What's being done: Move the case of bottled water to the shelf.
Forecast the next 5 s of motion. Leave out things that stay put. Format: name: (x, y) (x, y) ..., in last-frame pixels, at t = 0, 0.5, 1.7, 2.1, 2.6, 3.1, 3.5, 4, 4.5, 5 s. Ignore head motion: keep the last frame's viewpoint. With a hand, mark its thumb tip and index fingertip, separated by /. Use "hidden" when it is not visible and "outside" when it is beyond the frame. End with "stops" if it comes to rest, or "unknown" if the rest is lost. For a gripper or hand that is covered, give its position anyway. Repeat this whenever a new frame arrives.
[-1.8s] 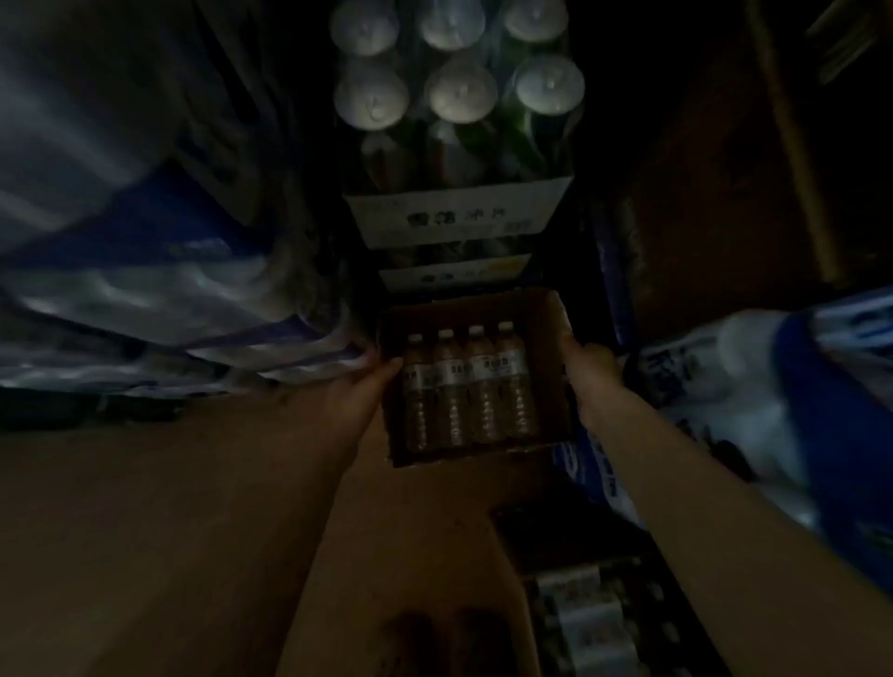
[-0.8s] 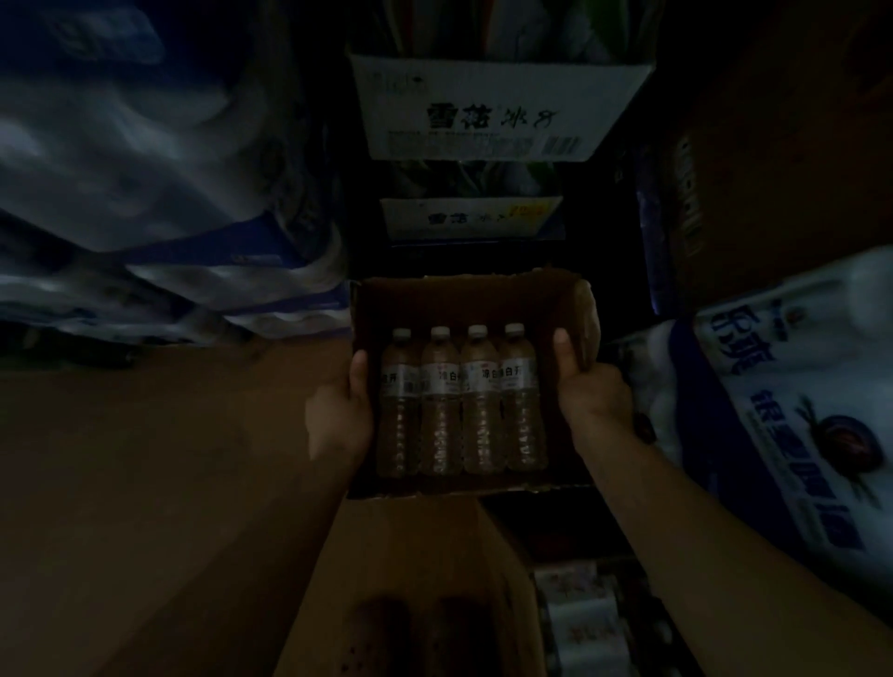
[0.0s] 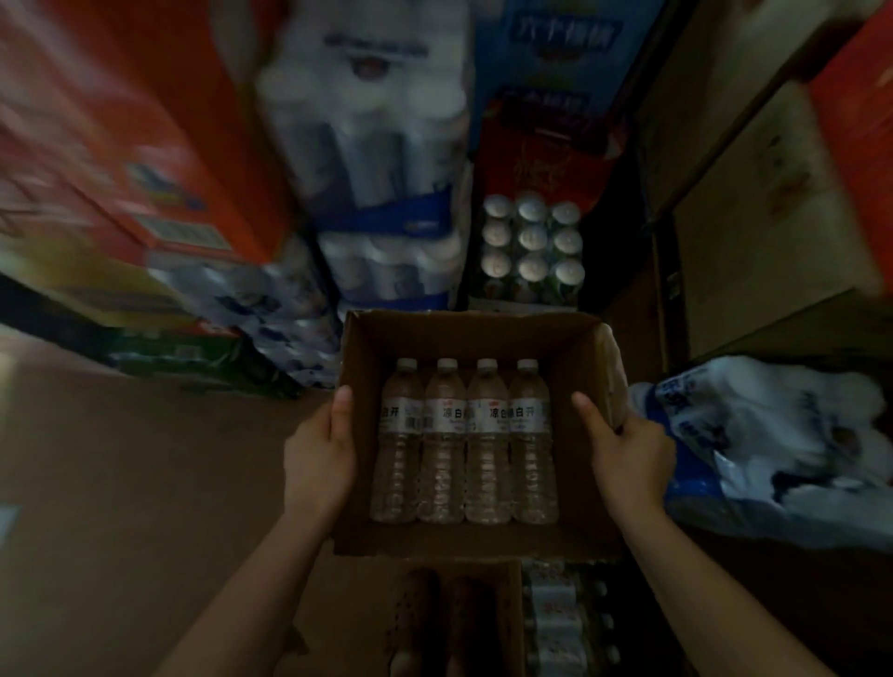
small white cardboard case with four water bottles: (477, 436) (112, 565) hidden hidden hidden hidden hidden hidden hidden hidden
left hand: (345, 386)/(347, 436) outside unknown
right hand: (576, 394)/(606, 448) (243, 363)/(288, 450) unknown

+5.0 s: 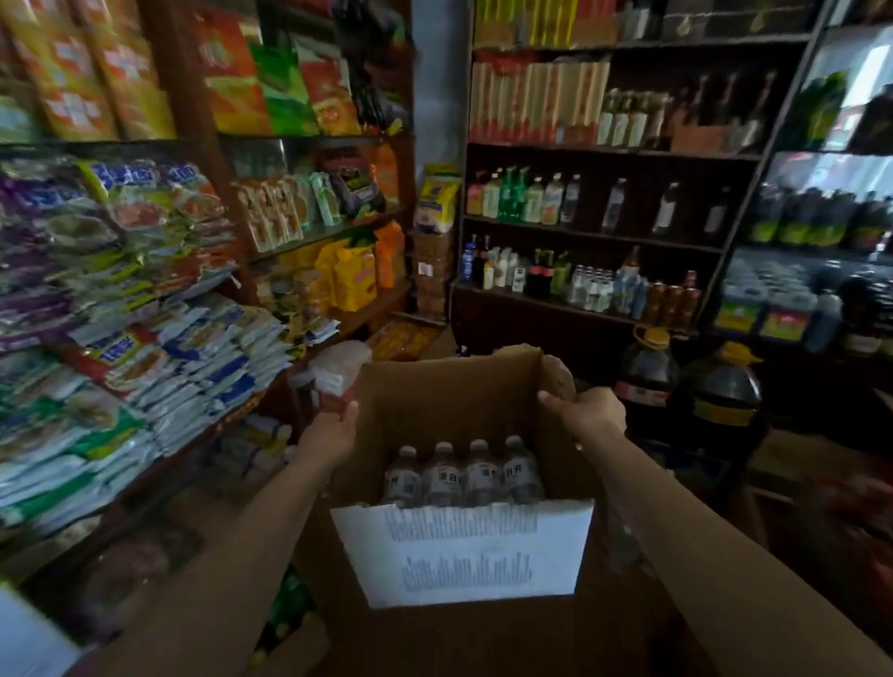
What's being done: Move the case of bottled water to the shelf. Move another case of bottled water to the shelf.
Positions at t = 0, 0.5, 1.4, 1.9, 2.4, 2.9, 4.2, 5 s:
small white cardboard case with four water bottles: (462, 482) (447, 383) (433, 390) (427, 423) (423, 433) (420, 405) hidden hidden
left hand: (353, 397)/(349, 438) (371, 351)/(367, 371) (396, 395)/(408, 402) (397, 430)/(405, 436) (401, 444)/(404, 451) (397, 415)/(392, 427) (231, 562)/(226, 597) unknown
right hand: (542, 390)/(560, 414) (481, 332)/(493, 341) (439, 365)/(451, 371) (431, 401)/(442, 404) (429, 408)/(436, 414) (409, 395)/(414, 402) (163, 464)/(194, 466) unknown

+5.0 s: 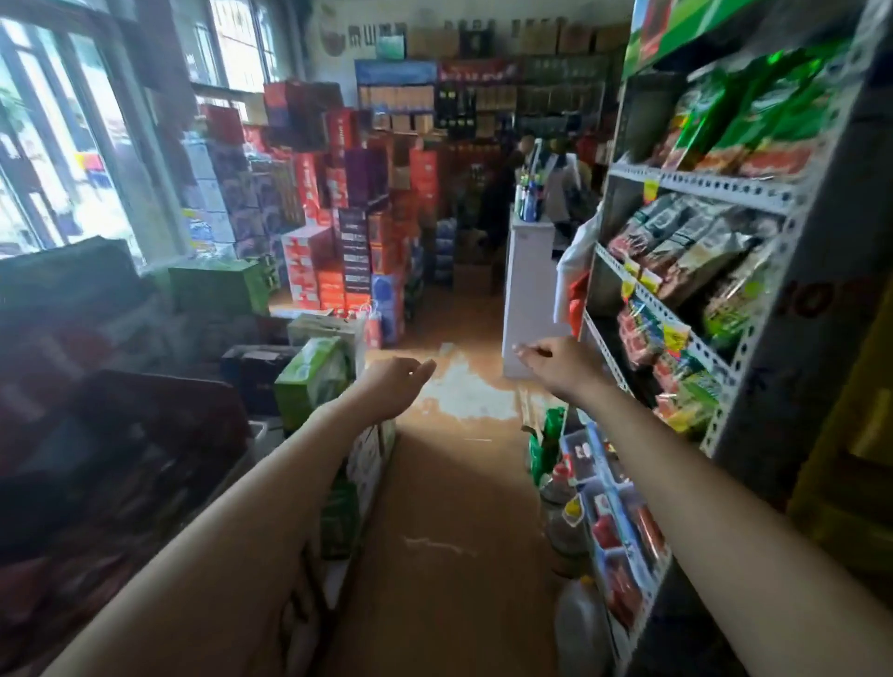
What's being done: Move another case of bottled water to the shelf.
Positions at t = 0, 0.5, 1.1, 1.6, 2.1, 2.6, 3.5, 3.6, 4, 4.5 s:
left hand: (432, 359)/(422, 383) (432, 243)/(427, 266) (444, 222)/(440, 235) (443, 212)/(441, 223) (455, 207)/(453, 215) (461, 202)/(460, 208) (465, 207)/(463, 213) (465, 210)/(464, 215) (462, 228)/(460, 232) (458, 257)/(454, 261)
right hand: (514, 343)/(523, 374) (475, 244)/(488, 254) (470, 219)/(478, 231) (464, 212)/(469, 222) (470, 206)/(472, 214) (474, 199)/(477, 207) (481, 208)/(482, 213) (482, 212)/(484, 217) (485, 229)/(489, 235) (485, 256)/(492, 261)

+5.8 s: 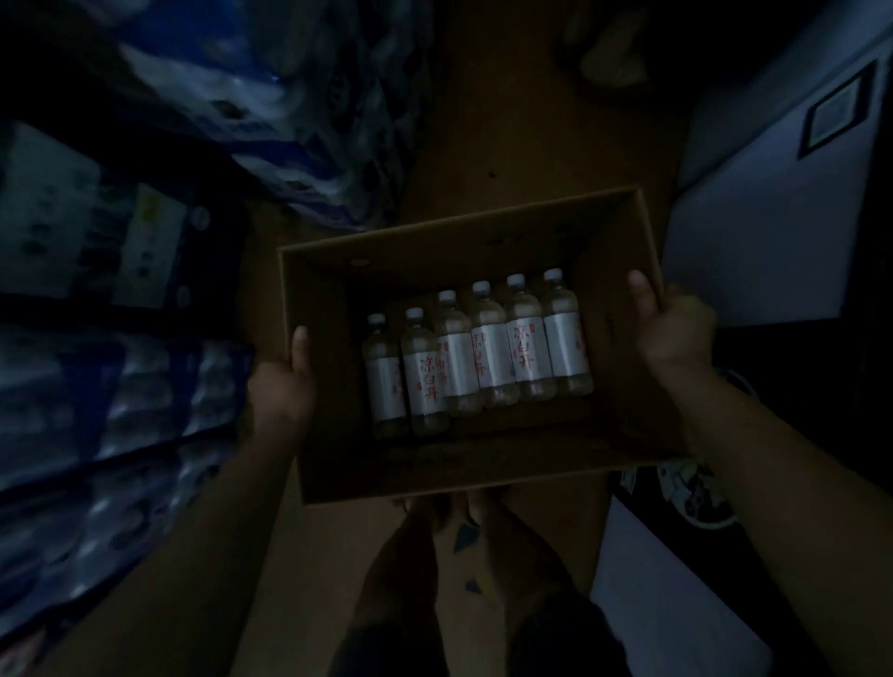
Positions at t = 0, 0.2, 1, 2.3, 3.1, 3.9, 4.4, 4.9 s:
large brown cardboard case of water bottles: (481, 352) (470, 361) (124, 645) outside outside hidden hidden hidden
left hand: (301, 328)/(308, 381) (214, 377)/(230, 446) unknown
right hand: (638, 273)/(639, 309) (663, 254)/(676, 294) unknown

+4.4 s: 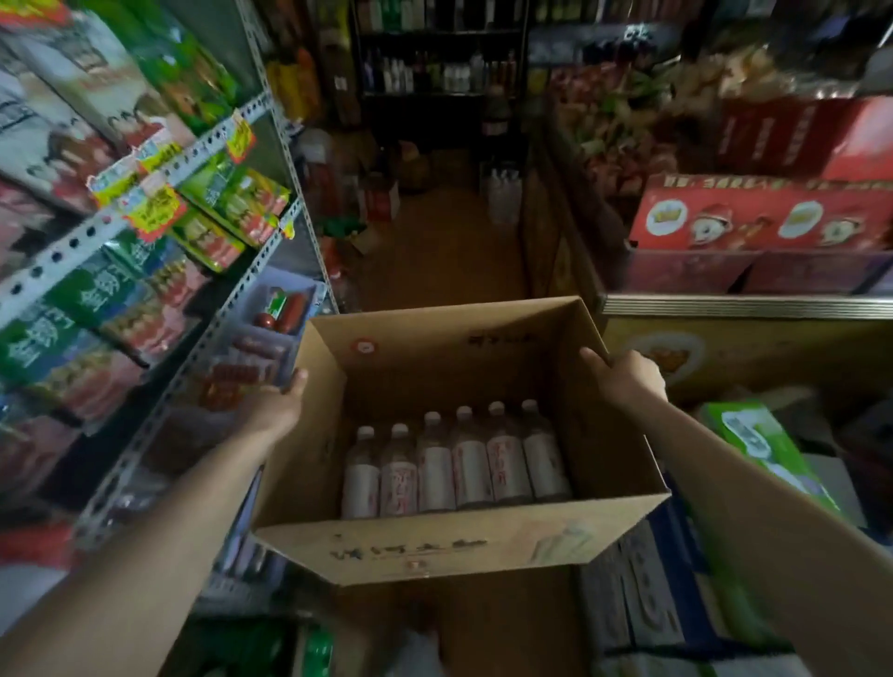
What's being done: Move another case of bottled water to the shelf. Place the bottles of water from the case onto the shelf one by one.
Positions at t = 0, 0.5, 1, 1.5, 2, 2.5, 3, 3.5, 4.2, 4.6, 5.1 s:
large brown cardboard case of water bottles: (455, 447) (464, 251) (467, 156) (451, 125) (419, 114) (380, 131) (370, 174) (373, 209) (380, 200) stops
left hand: (305, 370)/(288, 404) (381, 186)/(369, 213) (403, 115)/(398, 140) (399, 97)/(395, 119) (375, 102)/(379, 117) (347, 123)/(353, 136) (345, 170)/(357, 176) (353, 208)/(364, 210) (360, 199)/(367, 203) (360, 193)/(354, 198) (369, 194)/(370, 198)
right hand: (584, 346)/(602, 380) (544, 184)/(554, 210) (520, 102)/(528, 120) (490, 81)/(497, 94) (437, 75)/(446, 83) (386, 99)/(395, 104) (368, 146)/(375, 150) (368, 183)/(374, 185) (376, 179)/(383, 179) (370, 171)/(371, 170) (372, 187)/(376, 190)

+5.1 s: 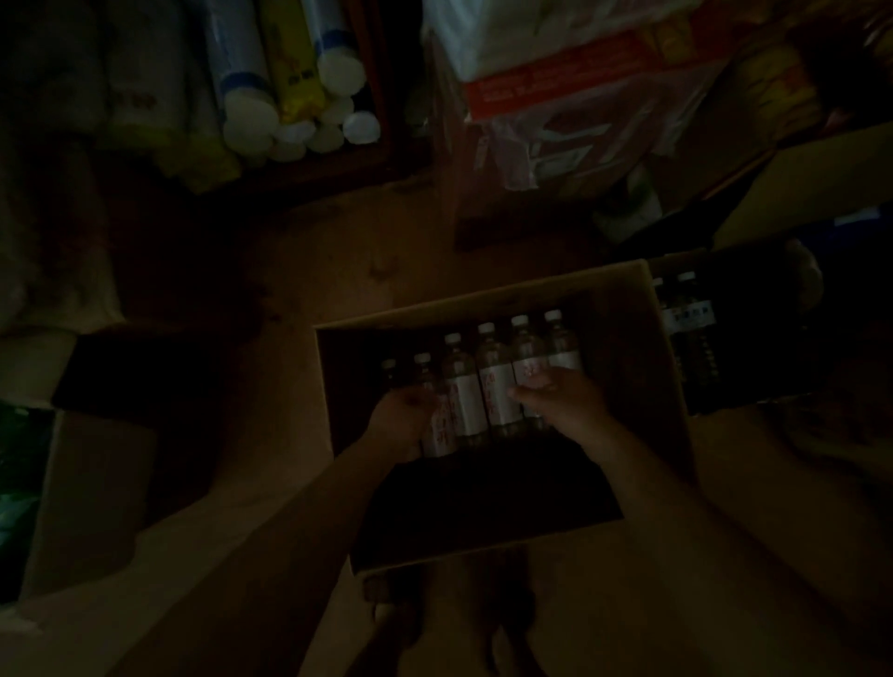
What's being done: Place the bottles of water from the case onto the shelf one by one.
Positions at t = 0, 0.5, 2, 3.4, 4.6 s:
water bottle with white label and red lettering: (435, 416) (440, 413) (604, 191) hidden hidden
left hand: (432, 403)/(435, 401) (469, 352)/(458, 344) outside unknown
right hand: (503, 388)/(519, 397) (478, 401)/(483, 397) (592, 375)/(585, 271) unknown

